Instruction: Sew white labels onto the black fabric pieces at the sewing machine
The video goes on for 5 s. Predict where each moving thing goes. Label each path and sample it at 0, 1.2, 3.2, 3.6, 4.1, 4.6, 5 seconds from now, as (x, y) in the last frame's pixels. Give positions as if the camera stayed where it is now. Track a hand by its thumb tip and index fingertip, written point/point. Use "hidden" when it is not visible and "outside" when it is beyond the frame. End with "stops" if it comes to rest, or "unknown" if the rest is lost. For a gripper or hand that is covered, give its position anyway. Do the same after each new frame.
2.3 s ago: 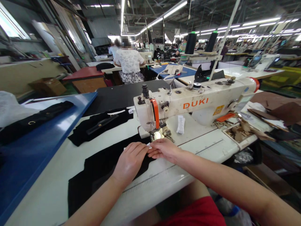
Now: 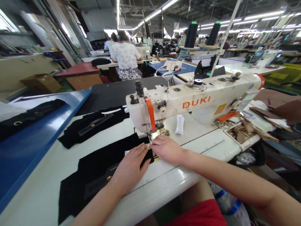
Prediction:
black fabric piece with zipper: (101, 173) (107, 161) hidden hidden hidden hidden hidden
small white label: (148, 146) (150, 139) hidden hidden hidden hidden hidden
left hand: (149, 159)/(149, 147) (151, 152)/(152, 141) unknown
right hand: (152, 151)/(153, 150) (154, 144)/(155, 145) (157, 156)/(154, 156) (157, 156)/(154, 155) (157, 154)/(154, 155) stops

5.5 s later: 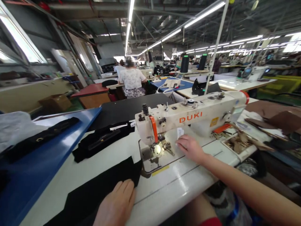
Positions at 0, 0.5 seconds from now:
black fabric piece with zipper: (96, 196) (111, 184)
left hand: (132, 190)/(135, 189) (153, 176)/(150, 175)
right hand: (177, 144)/(173, 145) (179, 137)/(182, 139)

